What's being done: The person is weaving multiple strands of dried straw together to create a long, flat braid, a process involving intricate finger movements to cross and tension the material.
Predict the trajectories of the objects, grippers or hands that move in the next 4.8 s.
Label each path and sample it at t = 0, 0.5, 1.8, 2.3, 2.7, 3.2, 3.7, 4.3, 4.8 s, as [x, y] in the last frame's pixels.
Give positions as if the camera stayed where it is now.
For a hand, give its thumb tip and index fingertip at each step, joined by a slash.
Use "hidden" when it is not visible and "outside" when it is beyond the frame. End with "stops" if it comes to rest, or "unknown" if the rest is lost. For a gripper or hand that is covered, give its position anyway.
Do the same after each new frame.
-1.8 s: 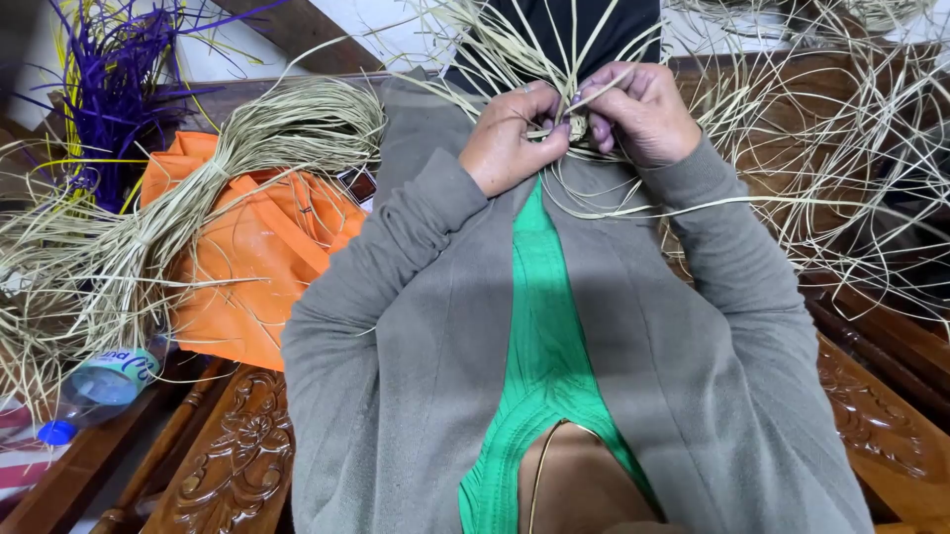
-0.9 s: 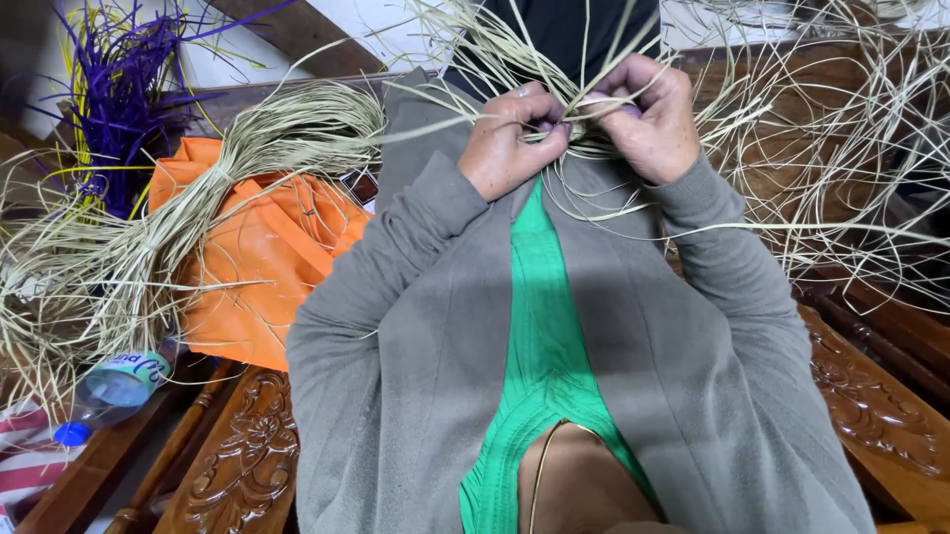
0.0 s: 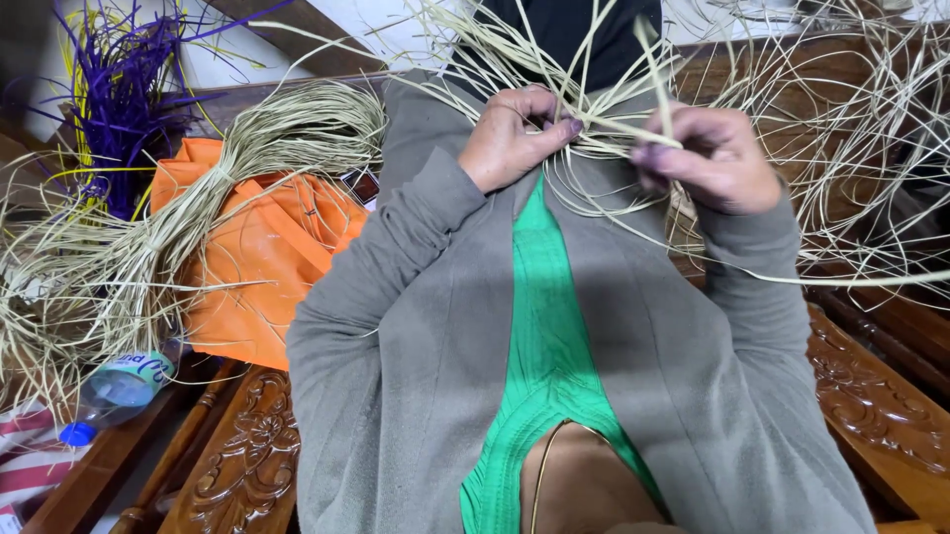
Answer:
left hand: [580, 125]/[559, 137] [590, 112]/[551, 131] [574, 133]/[568, 135] [577, 123]/[572, 129] [576, 111]/[583, 111] [588, 109]/[579, 119] [583, 117]/[573, 122] [575, 93]/[547, 131] [578, 113]/[573, 118]
right hand: [651, 159]/[647, 159] [868, 173]/[831, 155] [626, 113]/[626, 116] [589, 124]/[593, 112] [599, 107]/[611, 108] [596, 144]/[593, 131] [601, 85]/[590, 83] [579, 200]/[609, 162] [755, 292]/[709, 210]

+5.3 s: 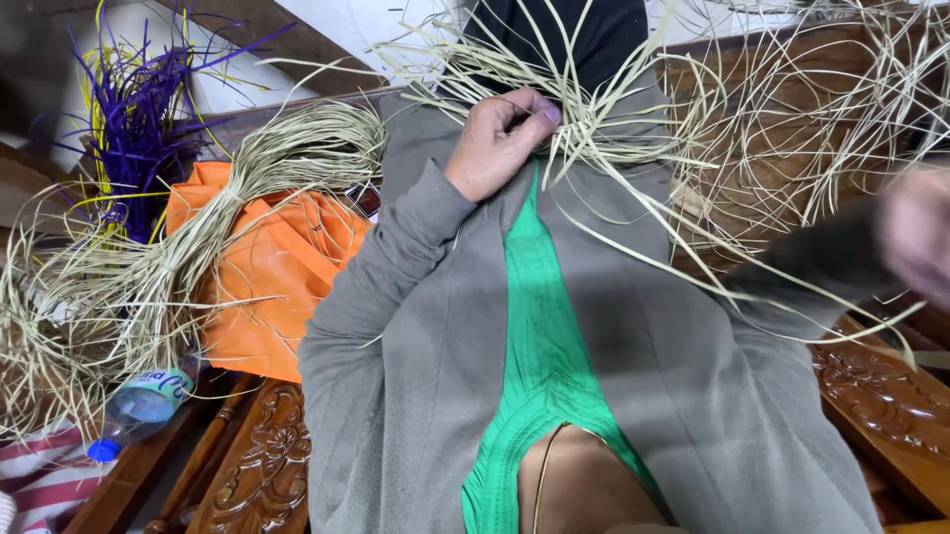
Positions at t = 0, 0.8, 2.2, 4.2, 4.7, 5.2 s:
partly woven straw braid: [574, 122] [564, 128] [567, 128] [565, 91] [568, 116] [560, 117]
left hand: [557, 113]/[555, 131] [563, 130]/[562, 129] [566, 143]/[566, 140] [566, 77]/[549, 101] [562, 89]/[548, 115] [562, 94]/[561, 114]
right hand: [918, 192]/[925, 209] [567, 130]/[571, 123] [564, 113]/[561, 106] [707, 271]/[709, 215] [604, 118]/[606, 107] [586, 98]/[583, 124]

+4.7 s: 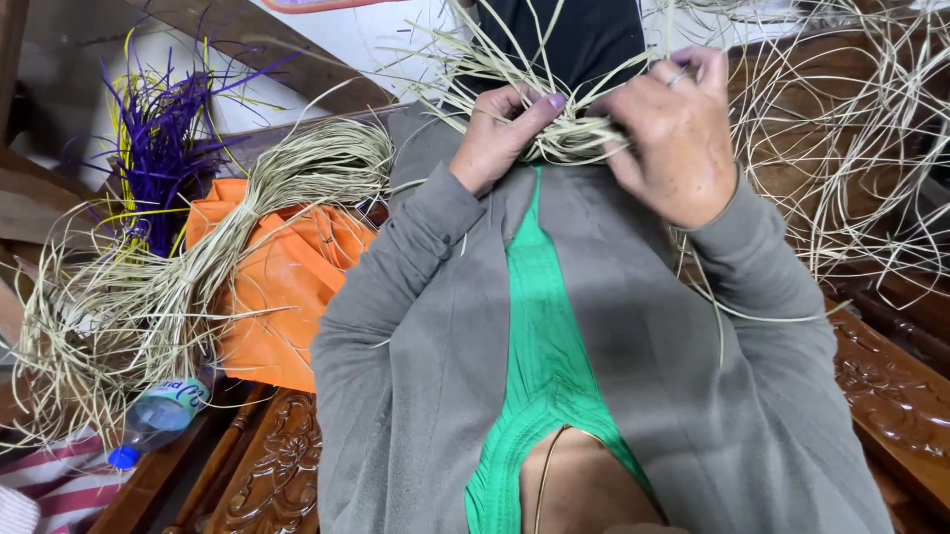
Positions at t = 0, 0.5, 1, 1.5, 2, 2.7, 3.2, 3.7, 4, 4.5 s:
partly woven straw braid: [567, 122] [559, 123] [555, 120] [555, 120] [555, 118] [558, 121] [559, 126] [557, 102] [577, 99] [591, 117]
left hand: [561, 97]/[549, 122] [561, 102]/[561, 121] [559, 103]/[563, 116] [555, 100]/[570, 109] [550, 99]/[563, 113] [557, 101]/[564, 114] [564, 104]/[555, 129] [551, 76]/[550, 93] [579, 93]/[567, 111] [584, 107]/[577, 109]
right hand: [601, 122]/[602, 112] [582, 104]/[581, 129] [594, 91]/[594, 118] [596, 93]/[602, 118] [585, 102]/[594, 128] [555, 140]/[575, 115] [582, 145]/[577, 141] [630, 188]/[657, 187] [664, 187]/[682, 171] [585, 134]/[604, 122]

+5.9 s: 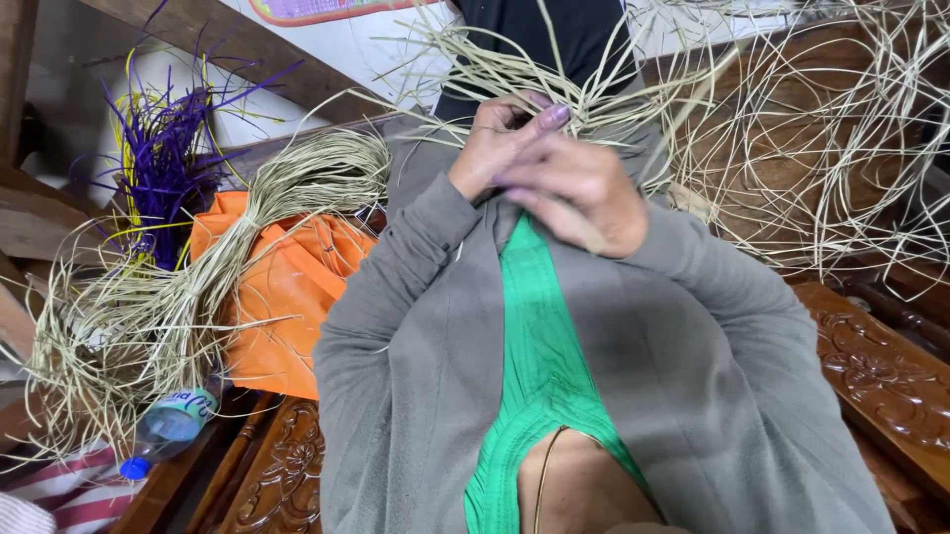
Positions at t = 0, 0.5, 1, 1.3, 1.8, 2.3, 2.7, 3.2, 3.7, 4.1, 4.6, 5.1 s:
partly woven straw braid: [573, 116] [571, 128] [569, 132] [567, 133] [568, 141] [570, 141] [568, 142] [569, 140] [571, 139] [567, 135] [561, 139] [552, 140]
left hand: [558, 113]/[553, 120] [564, 128]/[557, 131] [566, 129]/[556, 126] [562, 135]/[558, 132] [564, 139]/[559, 139] [569, 133]/[556, 144] [560, 134]/[556, 144] [563, 128]/[567, 130] [568, 130]/[568, 139] [565, 125]/[565, 131] [494, 131]/[499, 139] [484, 179]/[480, 165]
right hand: [514, 186]/[502, 173] [507, 209]/[483, 192] [574, 131]/[565, 110] [578, 113]/[554, 98] [583, 123]/[580, 121] [571, 118]/[567, 119] [568, 131]/[568, 126] [583, 118]/[582, 117] [576, 153]/[579, 153] [675, 117]/[710, 122] [564, 150]/[577, 125] [552, 145]/[569, 125]

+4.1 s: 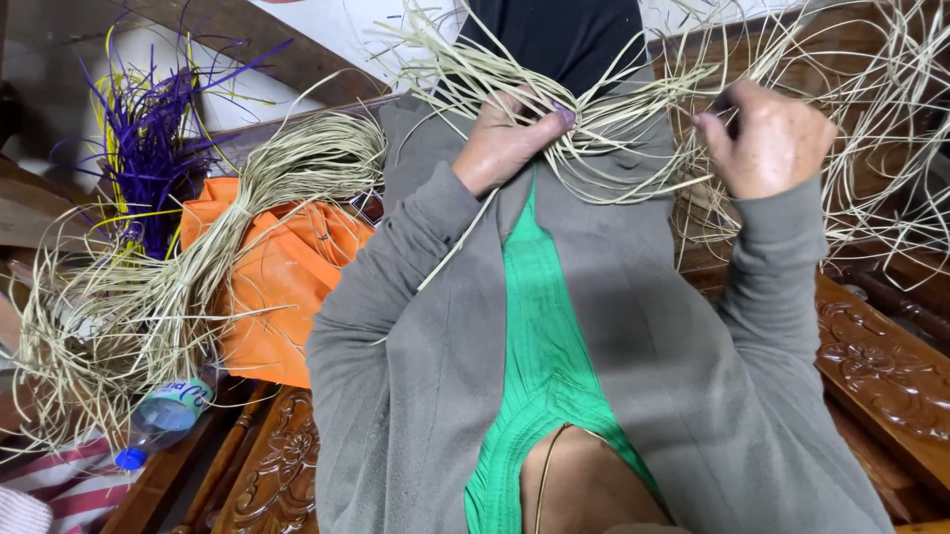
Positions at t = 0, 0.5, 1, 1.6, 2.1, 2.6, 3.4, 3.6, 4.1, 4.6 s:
left hand: [569, 110]/[569, 116] [496, 118]/[500, 125] [486, 170]/[482, 155] [535, 130]/[537, 133] [560, 130]/[556, 136] [565, 134]/[563, 141] [561, 126]/[558, 133] [561, 120]/[564, 127] [562, 124]/[561, 126] [566, 130]/[563, 128]
right hand: [684, 102]/[720, 107] [568, 138]/[583, 111] [555, 131]/[574, 111] [559, 131]/[573, 115] [579, 129]/[583, 124] [586, 136]/[583, 128] [580, 141]/[609, 129] [572, 148]/[588, 142] [576, 139]/[578, 142] [581, 134]/[587, 141]

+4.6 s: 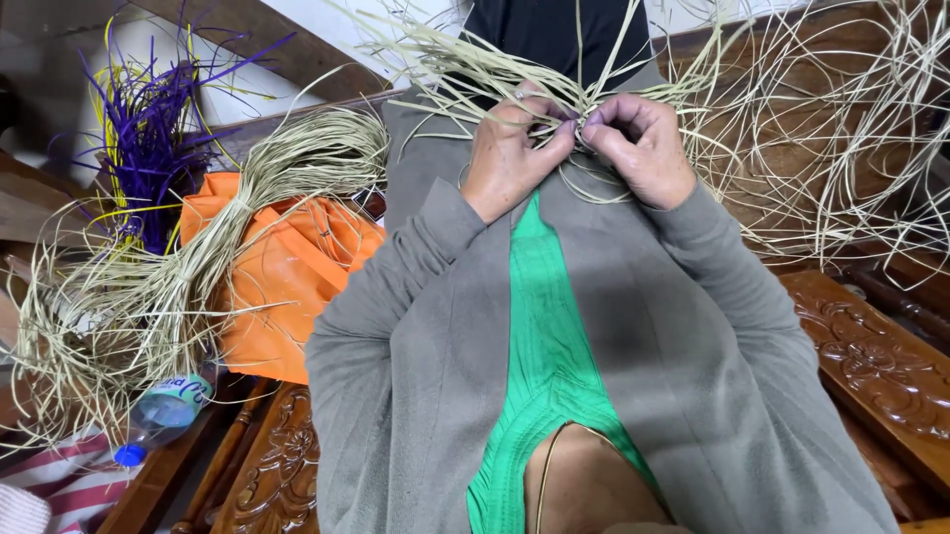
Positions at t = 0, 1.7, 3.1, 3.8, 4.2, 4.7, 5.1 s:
right hand: [586, 128]/[591, 135] [678, 30]/[698, 20] [595, 122]/[585, 123] [577, 92]/[578, 89] [593, 152]/[589, 150] [567, 150]/[589, 131] [587, 132]/[599, 127]

